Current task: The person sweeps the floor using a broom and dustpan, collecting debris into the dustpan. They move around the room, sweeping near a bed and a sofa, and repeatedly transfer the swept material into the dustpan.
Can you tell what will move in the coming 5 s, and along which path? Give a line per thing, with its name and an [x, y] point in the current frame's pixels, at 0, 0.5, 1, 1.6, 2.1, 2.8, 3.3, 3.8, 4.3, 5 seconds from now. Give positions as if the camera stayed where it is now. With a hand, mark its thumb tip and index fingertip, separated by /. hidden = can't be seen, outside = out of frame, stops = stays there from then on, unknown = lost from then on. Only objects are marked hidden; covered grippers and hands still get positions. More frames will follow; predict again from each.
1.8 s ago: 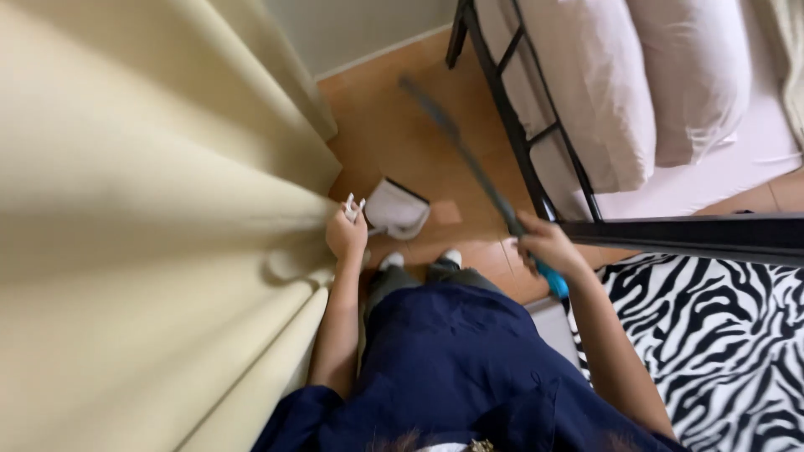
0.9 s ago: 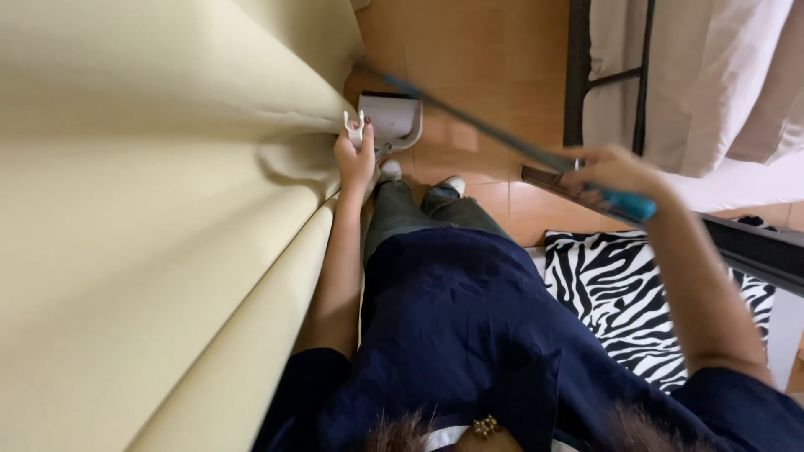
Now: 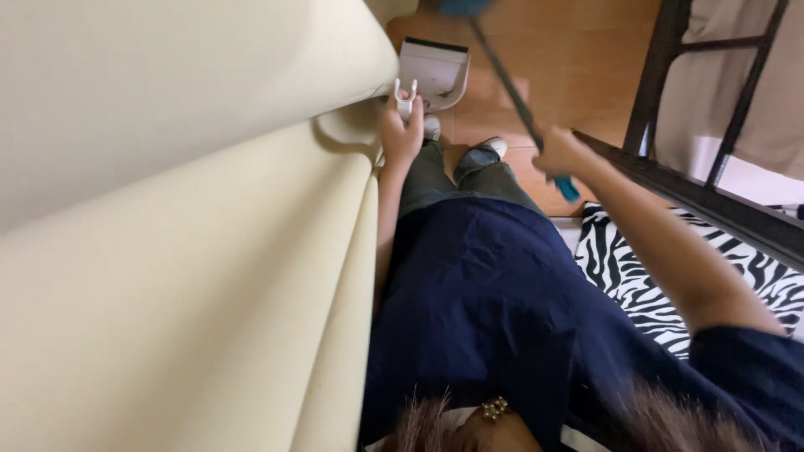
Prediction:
broom with gray handle and blue grip: [509, 88] [605, 115] [529, 115] [635, 189] [569, 178] [602, 202] [554, 238] [612, 215] [501, 167] [637, 67]
white long-handled dustpan: [432, 75] [438, 84] [445, 92] [459, 94] [513, 110] [518, 120] [514, 126] [487, 108] [458, 87] [499, 48]
left hand: [419, 98]/[418, 104] [411, 87]/[407, 93] [410, 91]/[409, 93] [436, 87]/[429, 89] [492, 118]/[480, 119] [504, 121]/[500, 116] [498, 121]/[489, 118] [438, 95]/[432, 98] [425, 79]/[418, 83] [446, 60]/[438, 71]
right hand: [539, 156]/[541, 142] [640, 190]/[637, 152] [544, 174]/[548, 172] [643, 256]/[637, 214] [559, 219]/[563, 207] [577, 231]/[592, 209] [561, 300]/[566, 267] [597, 228]/[596, 214] [506, 215]/[501, 207] [610, 71]/[617, 75]

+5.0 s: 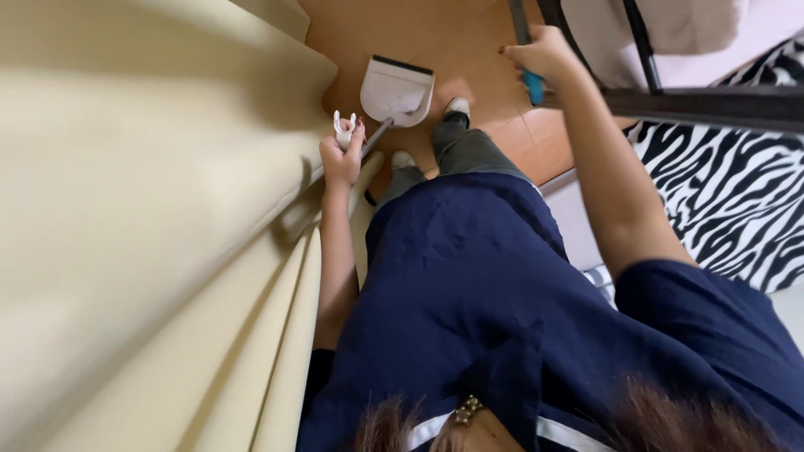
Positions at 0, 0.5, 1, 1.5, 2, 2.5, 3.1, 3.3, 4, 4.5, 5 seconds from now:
broom with gray handle and blue grip: [523, 35] [492, 86] outside [463, 20] [496, 86] [469, 69] [470, 146] [498, 147] [549, 129] [545, 133] [485, 153]
white long-handled dustpan: [397, 92] [388, 67] [383, 61] [377, 55] [373, 81] [349, 132] [346, 140] [346, 134] [439, 63] [499, 38] outside
left hand: [361, 126]/[361, 137] [357, 91]/[356, 100] [356, 86]/[357, 96] [360, 89]/[359, 98] [356, 104]/[355, 112] [339, 161]/[341, 166] [328, 162]/[328, 167] [339, 152]/[339, 159] [424, 30]/[419, 37] outside outside
right hand: [502, 52]/[511, 51] [543, 131]/[527, 103] outside [503, 75]/[498, 56] [569, 132]/[551, 101] [475, 92]/[471, 77] [544, 192]/[527, 161] [535, 195]/[523, 168] [563, 175]/[556, 176] [551, 165]/[549, 173] [481, 169]/[477, 168]

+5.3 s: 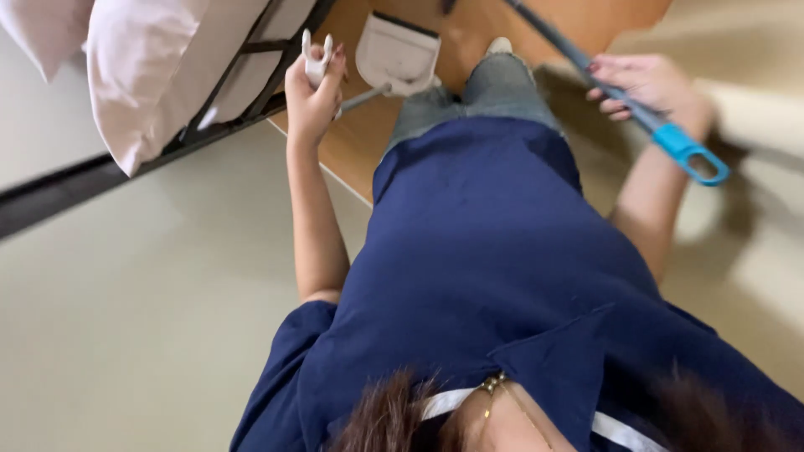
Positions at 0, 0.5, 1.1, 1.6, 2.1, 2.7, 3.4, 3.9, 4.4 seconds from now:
broom with gray handle and blue grip: [590, 69] [609, 110] [483, 110] [533, 197] [469, 153] [464, 186] [473, 246] [424, 153] [496, 244]
white long-handled dustpan: [397, 54] [410, 1] outside outside [413, 1] [431, 8] [422, 25] [412, 21] [416, 19]
left hand: [339, 54]/[336, 67] [381, 14]/[365, 35] outside outside outside [408, 7]/[401, 3] [398, 7]/[390, 2] outside outside
right hand: [600, 70]/[586, 65] [592, 93]/[608, 89] [480, 135]/[486, 124] [517, 174]/[538, 145] [467, 148]/[479, 132] [459, 188]/[482, 169] [464, 226]/[485, 202] [420, 159]/[436, 142] [485, 211]/[500, 186]

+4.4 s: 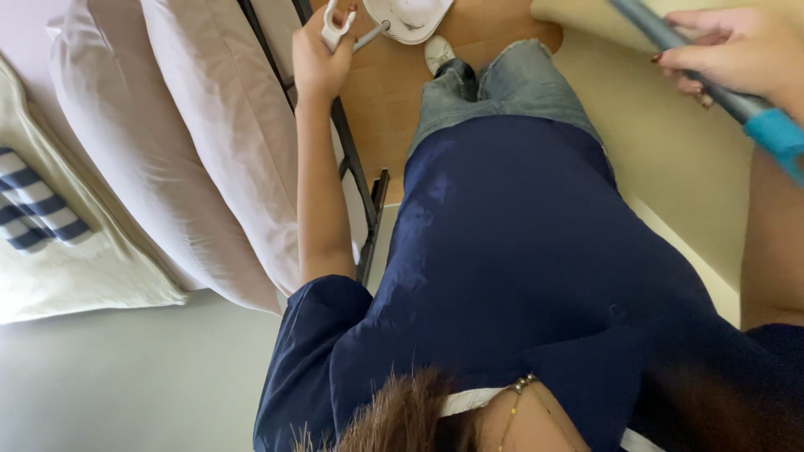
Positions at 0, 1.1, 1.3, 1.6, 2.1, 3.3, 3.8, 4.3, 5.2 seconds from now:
broom with gray handle and blue grip: [710, 82] outside outside outside outside outside outside outside outside
white long-handled dustpan: [407, 15] outside outside outside [398, 46] [391, 116] [400, 130] [405, 149] [433, 161]
left hand: [349, 28]/[345, 25] [403, 14]/[413, 34] [406, 34]/[419, 50] [402, 52]/[415, 67] [398, 115]/[405, 129] [386, 162]/[398, 170] [380, 162]/[394, 172] [403, 183]/[410, 187] [416, 190]/[420, 199]
right hand: [652, 67]/[642, 25] outside outside outside outside outside outside outside [604, 39]/[603, 25]

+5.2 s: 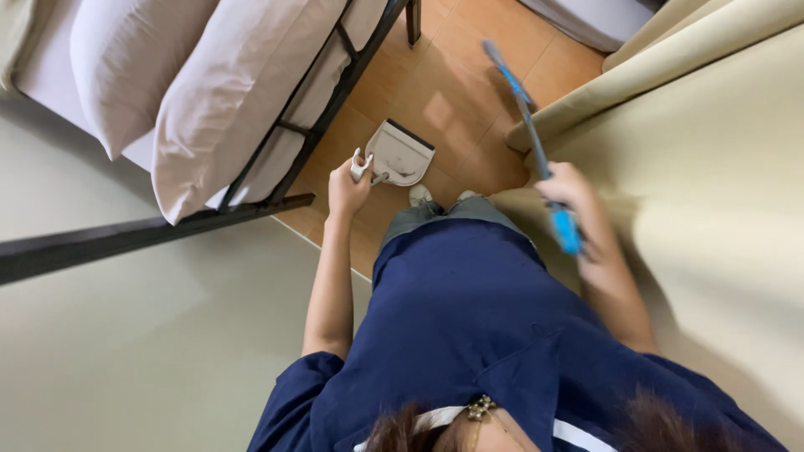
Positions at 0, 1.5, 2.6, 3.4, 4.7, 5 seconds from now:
broom with gray handle and blue grip: [538, 151] [499, 165] [508, 147] [484, 164] [570, 113] [589, 49]
white long-handled dustpan: [401, 153] [392, 153] [385, 151] [387, 142] [440, 97] [461, 80]
left hand: [372, 161]/[366, 172] [360, 137]/[357, 151] [372, 155]/[373, 162] [380, 142]/[375, 145] [416, 95]/[413, 91] [437, 75]/[433, 75]
right hand: [537, 187]/[539, 183] [527, 183]/[517, 177] [550, 169]/[533, 151] [509, 193]/[507, 191] [601, 132]/[600, 134] [593, 95]/[587, 86]

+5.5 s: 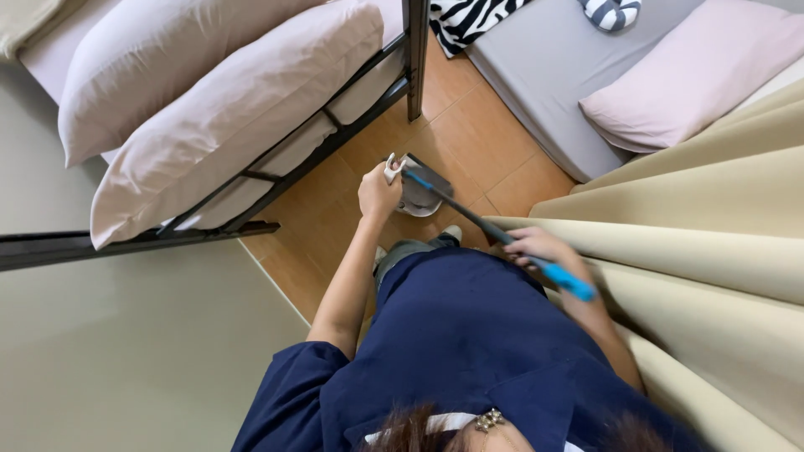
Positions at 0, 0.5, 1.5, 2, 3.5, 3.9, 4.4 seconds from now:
broom with gray handle and blue grip: [490, 229] [542, 189] [550, 186] [514, 234] [517, 200] [497, 215] [570, 203]
left hand: [399, 168]/[395, 167] [395, 166]/[391, 173] [392, 165]/[388, 176] [387, 166]/[382, 176] [392, 167]/[384, 178] [391, 167]/[383, 176] [398, 176]/[392, 174]
right hand: [508, 250]/[503, 247] [546, 225]/[542, 220] [557, 225]/[547, 211] [540, 251]/[530, 239] [519, 232]/[522, 230] [514, 240]/[507, 235] [569, 232]/[569, 231]

